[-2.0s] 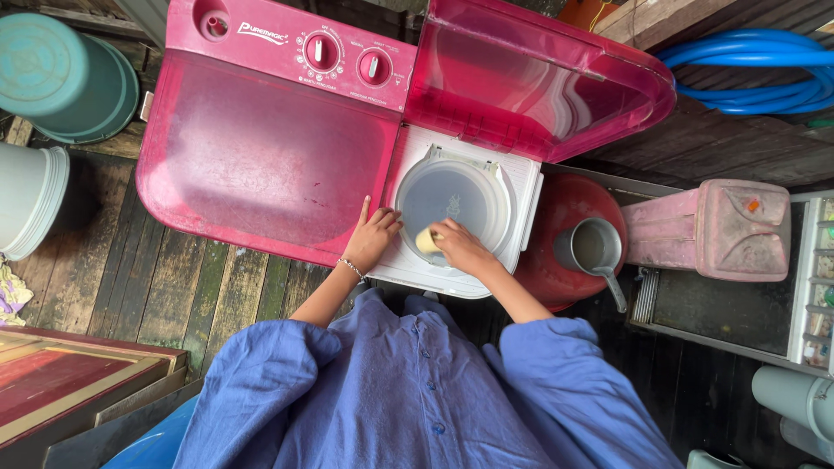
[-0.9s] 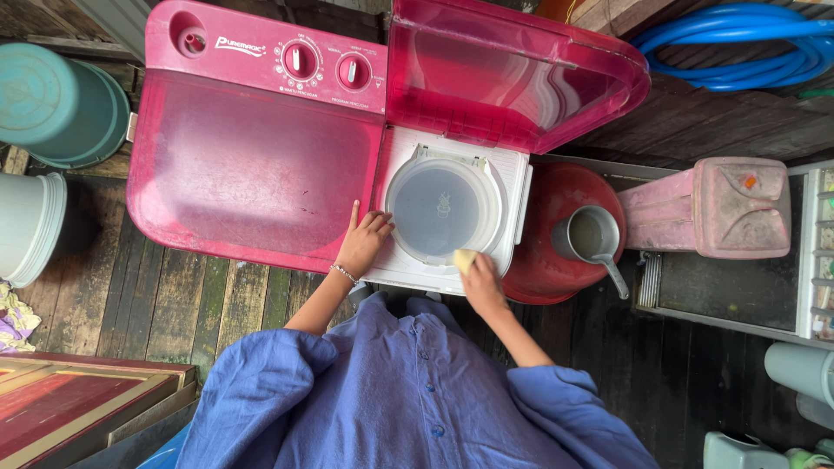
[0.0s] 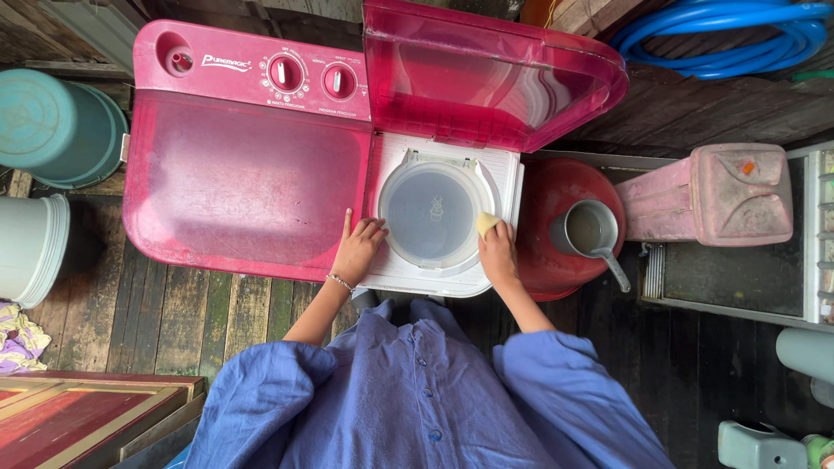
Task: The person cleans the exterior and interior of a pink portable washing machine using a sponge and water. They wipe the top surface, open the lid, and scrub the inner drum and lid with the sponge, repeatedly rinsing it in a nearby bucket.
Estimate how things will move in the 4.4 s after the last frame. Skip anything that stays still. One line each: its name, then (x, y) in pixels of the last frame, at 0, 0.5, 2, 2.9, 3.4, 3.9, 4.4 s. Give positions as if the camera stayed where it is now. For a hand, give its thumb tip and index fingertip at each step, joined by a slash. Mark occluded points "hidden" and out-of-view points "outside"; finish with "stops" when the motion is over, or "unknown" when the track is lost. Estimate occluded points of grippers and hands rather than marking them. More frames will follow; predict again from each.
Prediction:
yellow cleaning cloth: (487, 223) (483, 214) (467, 186) (476, 188) (451, 193) (426, 200) (418, 198)
right hand: (480, 236)/(486, 228) (478, 230)/(482, 219) (462, 200)/(469, 186) (476, 206)/(480, 188) (454, 210)/(454, 198) (431, 220)/(431, 207) (422, 215)/(424, 202)

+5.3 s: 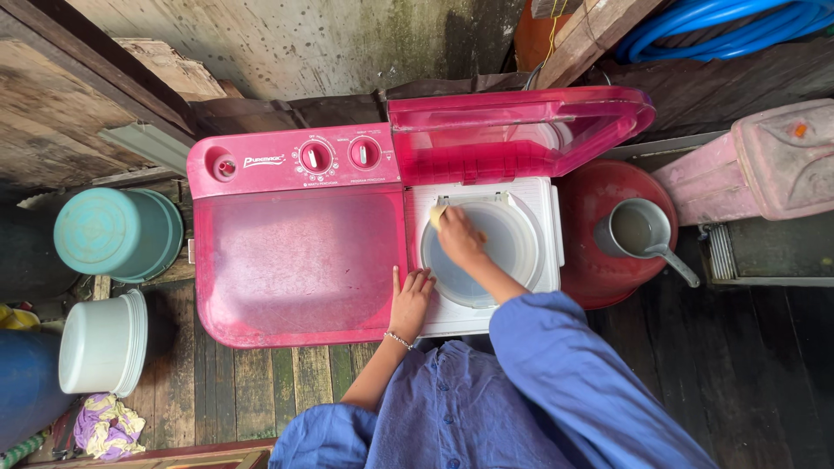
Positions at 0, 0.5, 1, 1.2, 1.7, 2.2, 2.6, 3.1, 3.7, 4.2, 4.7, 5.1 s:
yellow cleaning cloth: (438, 216) (431, 239) (437, 276) (449, 278) (451, 284) (462, 295) (485, 307) (541, 264) (534, 220) (526, 198) (515, 188) (523, 187)
right hand: (442, 230)/(443, 220) (438, 252)/(436, 242) (446, 293)/(444, 283) (459, 291)/(457, 284) (462, 299)/(460, 290) (464, 314)/(467, 307) (482, 321)/(484, 304) (534, 272)/(544, 261) (529, 228)/(536, 219) (521, 203)/(528, 199) (512, 194)/(516, 188) (519, 201)/(524, 187)

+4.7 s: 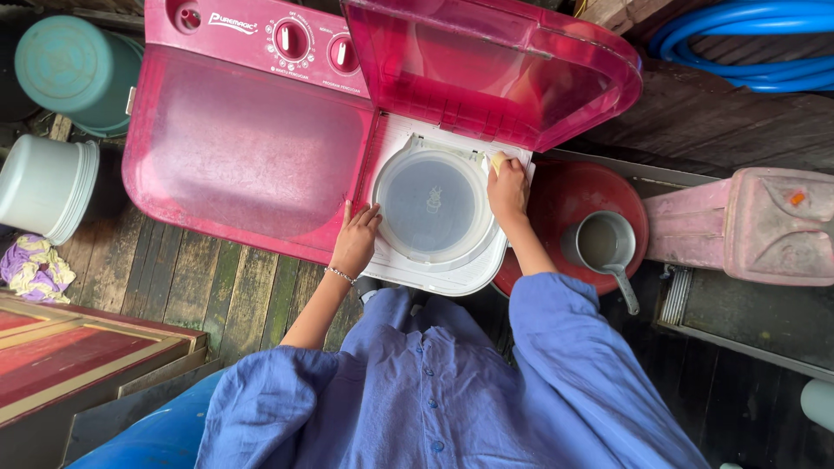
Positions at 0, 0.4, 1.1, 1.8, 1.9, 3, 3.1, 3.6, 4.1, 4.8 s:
yellow cleaning cloth: (498, 162) (507, 164) (493, 152) (505, 150) (482, 146) (514, 151) (511, 154) (500, 163) (506, 176) (502, 195)
right hand: (492, 166)/(499, 162) (497, 177)/(508, 164) (486, 163)/(496, 156) (502, 158)/(506, 153) (486, 155)/(490, 150) (516, 170)/(520, 156) (510, 165)/(516, 152) (499, 179)/(505, 158) (507, 193)/(510, 186) (501, 211)/(508, 203)

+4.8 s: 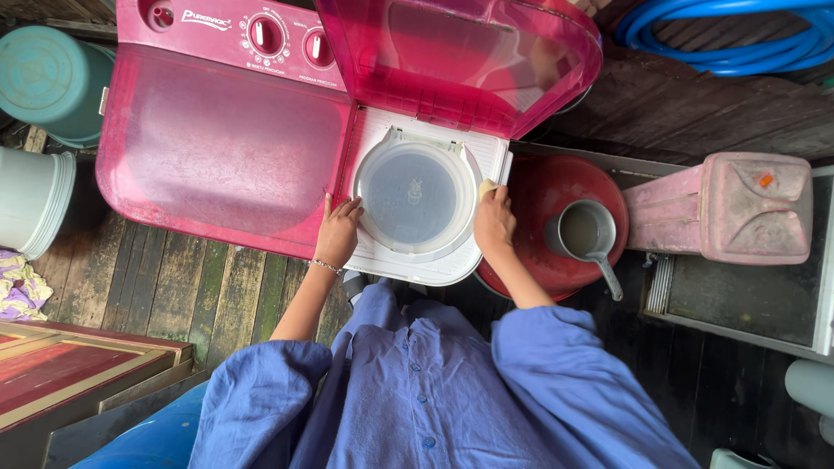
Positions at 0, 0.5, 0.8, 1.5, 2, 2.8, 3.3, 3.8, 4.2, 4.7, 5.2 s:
yellow cleaning cloth: (486, 189) (477, 229) (473, 242) (470, 256) (454, 260) (459, 270) (451, 272) (446, 273) (424, 271) (422, 272) (433, 273)
left hand: (352, 219)/(361, 209) (355, 220)/(363, 211) (356, 224)/(365, 214) (354, 223)/(363, 211) (355, 223)/(363, 213) (353, 226)/(362, 215) (351, 225)/(359, 216) (352, 226)/(361, 217) (352, 228)/(360, 217) (369, 254)/(377, 242) (364, 252)/(375, 245)
right hand: (486, 204)/(492, 196) (475, 242)/(481, 237) (465, 255)/(476, 243) (459, 267)/(472, 265) (442, 268)/(459, 262) (449, 279)/(463, 276) (443, 281)/(457, 278) (437, 283)/(450, 275) (416, 276)/(432, 264) (417, 279)/(427, 272) (426, 284)/(434, 275)

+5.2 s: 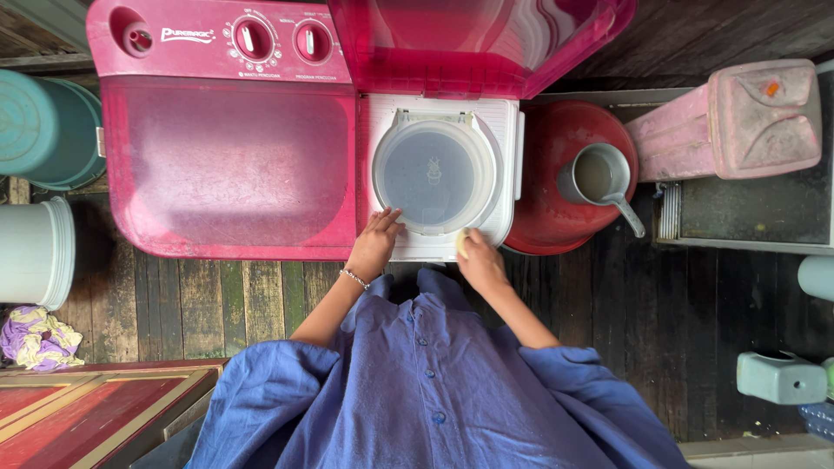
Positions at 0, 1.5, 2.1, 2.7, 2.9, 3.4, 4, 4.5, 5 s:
yellow cleaning cloth: (463, 241) (479, 234) (412, 233) (386, 222) (379, 222) (389, 221) (370, 203) (368, 200) (362, 194)
left hand: (391, 235)/(400, 226) (386, 236)/(396, 226) (348, 229)/(356, 213) (338, 243)/(338, 221) stops
right hand: (458, 253)/(464, 242) (476, 246)/(485, 241) (413, 251)/(418, 243) (396, 237)/(392, 226) (386, 237)/(384, 227) (396, 235)/(397, 224) (379, 216)/(378, 208) (376, 215)/(376, 206) (365, 207)/(367, 199)

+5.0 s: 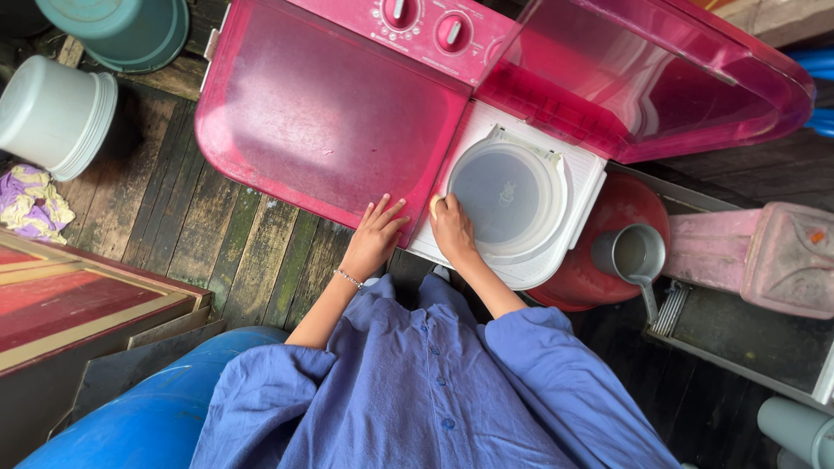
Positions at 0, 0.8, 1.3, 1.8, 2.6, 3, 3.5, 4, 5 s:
yellow cleaning cloth: (435, 203) (435, 210) (492, 136) (456, 158) (536, 213) (532, 293) (508, 259) (529, 241) (636, 252)
round translucent spin-drum lid: (507, 194) (507, 194) (507, 194) (507, 194) (507, 194) (507, 194) (507, 194) (516, 205) (566, 139)
left hand: (395, 237)/(406, 219) (396, 236)/(404, 218) (392, 243)/(402, 225) (394, 242)/(402, 224) (429, 245)/(438, 231) (476, 272)/(486, 259) (471, 264)/(477, 252) (489, 252)/(500, 237) (529, 168)/(564, 136)
right hand: (433, 216)/(438, 210) (440, 226)/(437, 217) (483, 139)/(492, 138) (457, 171)/(462, 163) (527, 211)/(536, 208) (524, 287)/(534, 280) (490, 273)/(509, 263) (512, 257)/(527, 246) (633, 235)/(644, 233)

